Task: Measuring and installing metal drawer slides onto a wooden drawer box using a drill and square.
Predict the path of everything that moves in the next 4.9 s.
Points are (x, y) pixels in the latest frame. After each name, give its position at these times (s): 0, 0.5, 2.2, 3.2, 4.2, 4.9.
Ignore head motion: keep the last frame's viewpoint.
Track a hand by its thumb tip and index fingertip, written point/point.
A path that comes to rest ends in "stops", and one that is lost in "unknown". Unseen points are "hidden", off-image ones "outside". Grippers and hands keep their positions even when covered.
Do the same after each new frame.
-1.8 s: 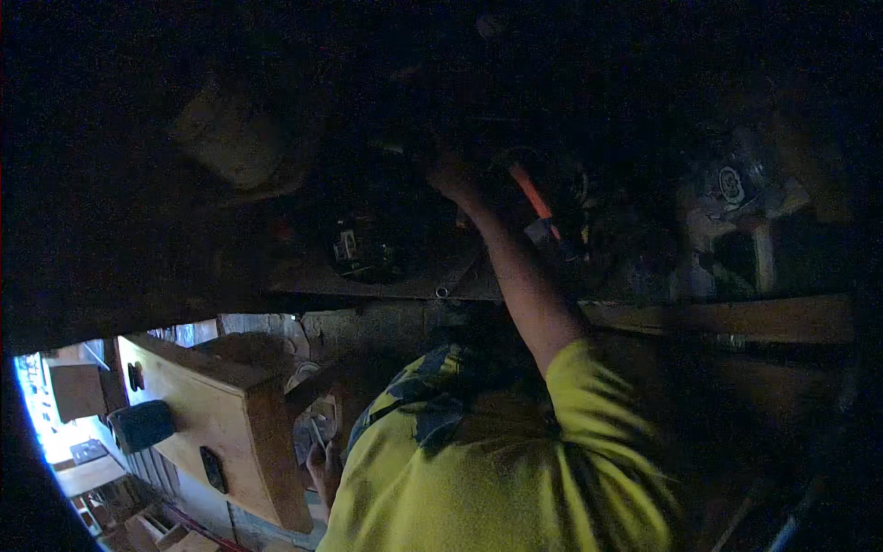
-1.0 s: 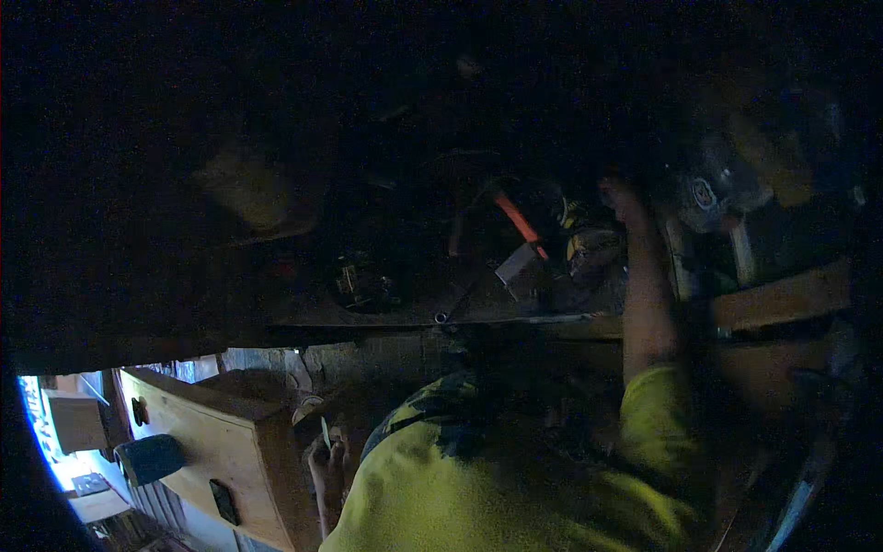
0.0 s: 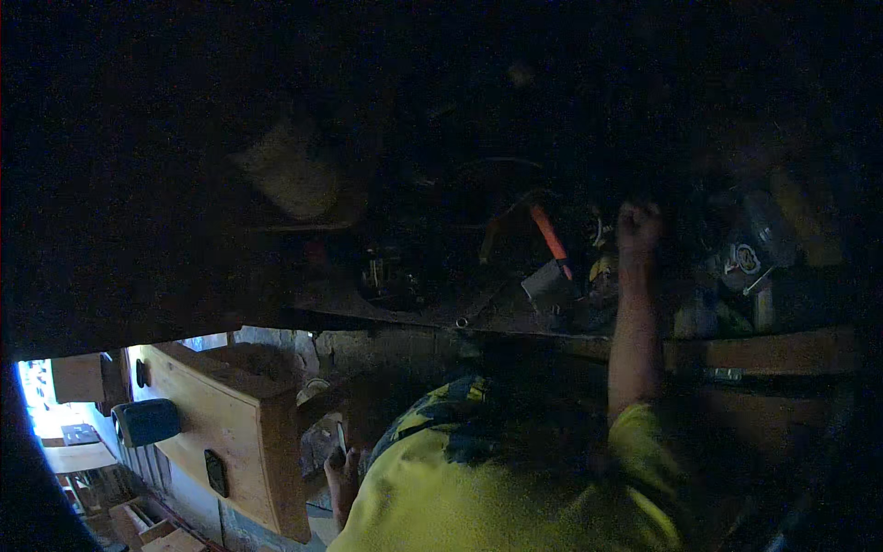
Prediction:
flat metal chisel blade: (342, 439) (344, 438) hidden hidden (69, 365) (64, 260)
claw hammer with dark handle: hidden (586, 271) (158, 543) (167, 442) (109, 383) (89, 283)
right hand: (649, 201)/(644, 200) (607, 271)/(595, 260) (160, 547)/(158, 540) (168, 448)/(171, 449) (108, 374)/(108, 377) (90, 280)/(91, 281)

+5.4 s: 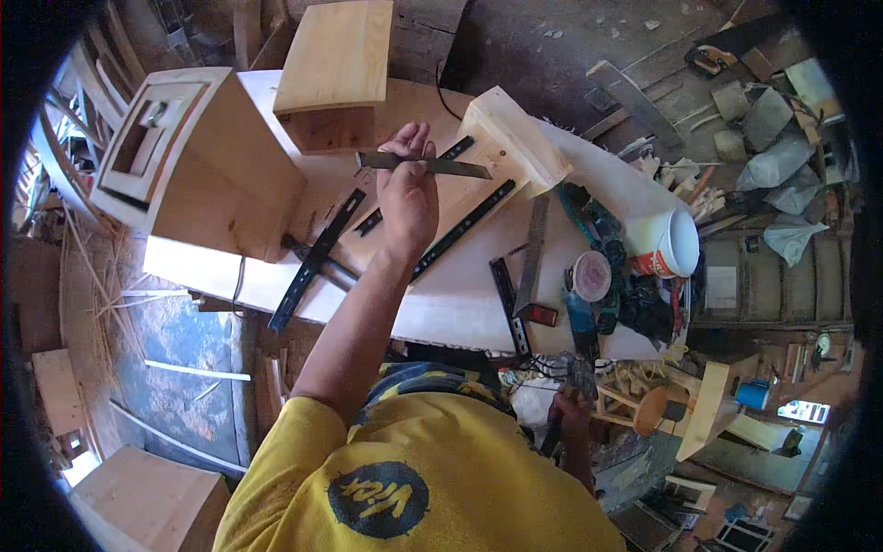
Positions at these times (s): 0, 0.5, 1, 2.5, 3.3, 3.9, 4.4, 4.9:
flat metal chisel blade: (422, 164) (438, 194) (453, 188) (463, 184) (484, 259) (570, 267) (522, 265) (520, 270)
claw hammer with dark handle: (568, 400) (602, 336) (458, 259) (410, 224) (581, 284) (587, 328) (529, 306) (525, 303)
black metal drawer slide: (317, 258) (317, 258) (317, 258) (317, 258) (317, 258) (317, 258) (320, 252) (307, 290)
left hand: (422, 167)/(407, 148) (442, 201)/(424, 193) (452, 209)/(439, 205) (461, 217)/(453, 201) (482, 265)/(480, 247) (479, 310)/(485, 287) (315, 310)/(293, 293) (290, 341)/(275, 323)
right hand: (558, 398)/(557, 396) (589, 337)/(593, 326) (490, 284)/(473, 248) (445, 243)/(415, 215) (551, 311)/(562, 285) (571, 307)/(572, 302) (523, 301)/(530, 290) (525, 304)/(536, 291)

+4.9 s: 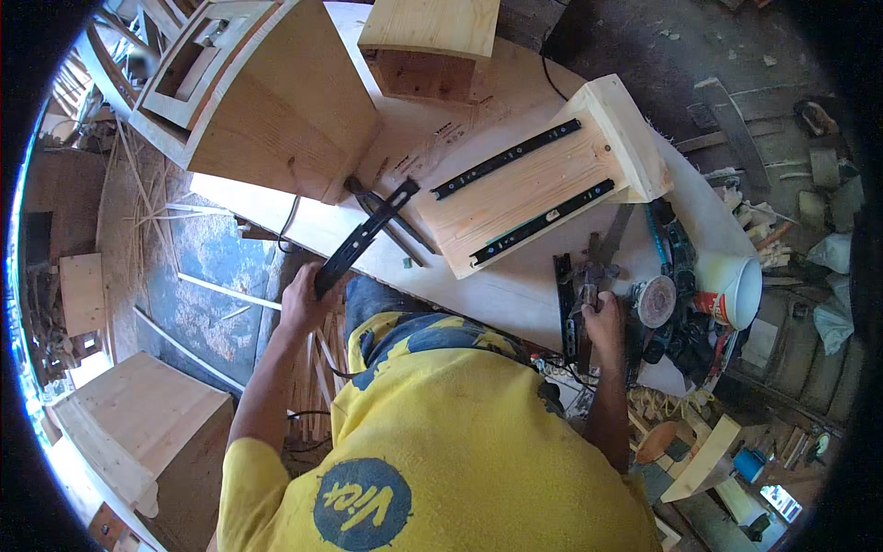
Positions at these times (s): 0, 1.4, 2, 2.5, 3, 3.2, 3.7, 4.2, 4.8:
black metal drawer slide: (364, 237) (400, 301) (455, 268) (490, 247) (470, 259) (474, 257) (491, 248) (488, 250) (458, 267)
left hand: (333, 287)/(321, 265) (382, 331)/(375, 295) (453, 292)/(444, 250) (484, 275)/(495, 237) (455, 290)/(465, 252) (463, 288)/(472, 250) (480, 278)/(490, 239) (481, 278)/(488, 239) (449, 296)/(455, 258)

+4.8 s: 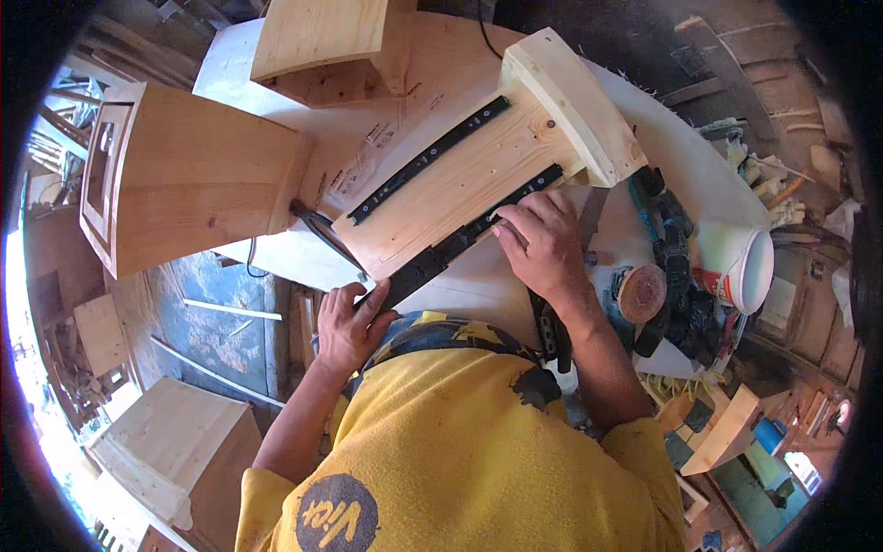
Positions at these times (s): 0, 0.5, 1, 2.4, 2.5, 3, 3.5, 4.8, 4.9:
black metal drawer slide: (397, 286) (400, 285) (419, 271) (496, 212) (493, 214) (479, 225) stops
black metal drawer slide: (544, 324) (544, 324) (544, 324) (544, 324) (544, 324) (531, 291) (526, 288) (358, 337) (355, 340)
left hand: (394, 315)/(389, 280) (398, 316)/(393, 279) (416, 303)/(415, 263) (514, 236)/(520, 191) (479, 262)/(480, 215) (417, 295)/(424, 253) (410, 306)/(408, 261) (356, 335)/(329, 310) (357, 338)/(331, 312)
right hand: (504, 226)/(508, 213) (497, 216)/(506, 217) (571, 227)/(573, 222) (639, 110)/(641, 109) (639, 109)/(644, 104) (549, 301)/(558, 289) (535, 292)/(548, 279) (434, 350)/(427, 276) (413, 346)/(406, 288)

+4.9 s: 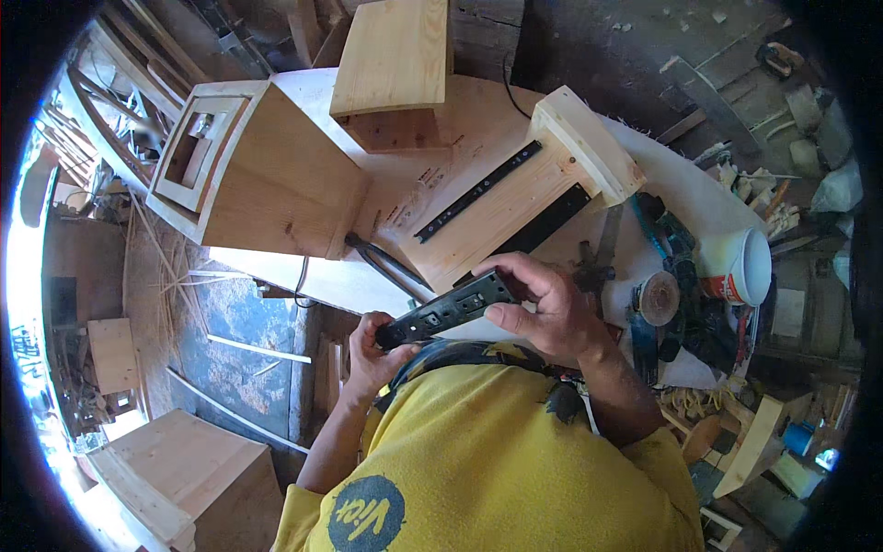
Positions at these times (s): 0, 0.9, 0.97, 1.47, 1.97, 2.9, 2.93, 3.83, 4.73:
black metal drawer slide: (444, 309) (388, 251) (385, 262) (380, 277) (385, 271) (394, 261) (394, 262) (395, 288) (378, 279)
left hand: (416, 346)/(391, 323) (399, 274)/(373, 241) (399, 280)/(376, 243) (405, 283)/(391, 244) (405, 278)/(394, 242) (418, 270)/(406, 234) (418, 270)/(406, 234) (419, 334)/(409, 308) (401, 291)/(383, 254)
right hand: (493, 312)/(484, 269) (538, 321)/(543, 277) (548, 315)/(555, 270) (541, 302)/(542, 263) (542, 277)/(539, 244) (559, 259)/(555, 236) (559, 260)/(555, 237) (468, 306)/(465, 304) (496, 223)/(498, 205)

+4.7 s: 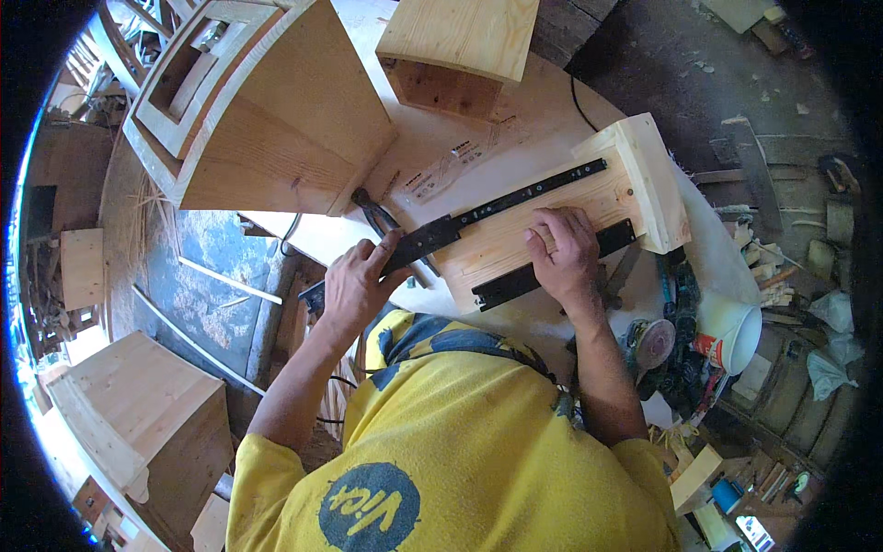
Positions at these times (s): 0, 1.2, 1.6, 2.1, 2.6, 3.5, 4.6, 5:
black metal drawer slide: (531, 276) (531, 276) (531, 276) (531, 276) (531, 276) (552, 263) (532, 310) (537, 304)
black metal drawer slide: (386, 257) (390, 254) (417, 240) (488, 207) (537, 184) (520, 192) (512, 271) (517, 256)
wooden drawer box with rails: (555, 217) (555, 217) (555, 217) (555, 217) (555, 217) (553, 218) (545, 244) (550, 236)
left hand: (407, 273)/(397, 229) (409, 267)/(401, 229) (444, 251)/(434, 211) (511, 218)/(502, 179) (556, 199)/(550, 166) (416, 215)/(434, 212) (376, 261)/(389, 236) (424, 282)/(400, 245)
right hand: (534, 232)/(542, 213) (536, 233)/(541, 215) (536, 234)/(542, 215) (546, 231)/(561, 206) (533, 254)/(565, 205) (659, 181)/(643, 178) (658, 271)/(645, 256) (654, 255)/(647, 239)

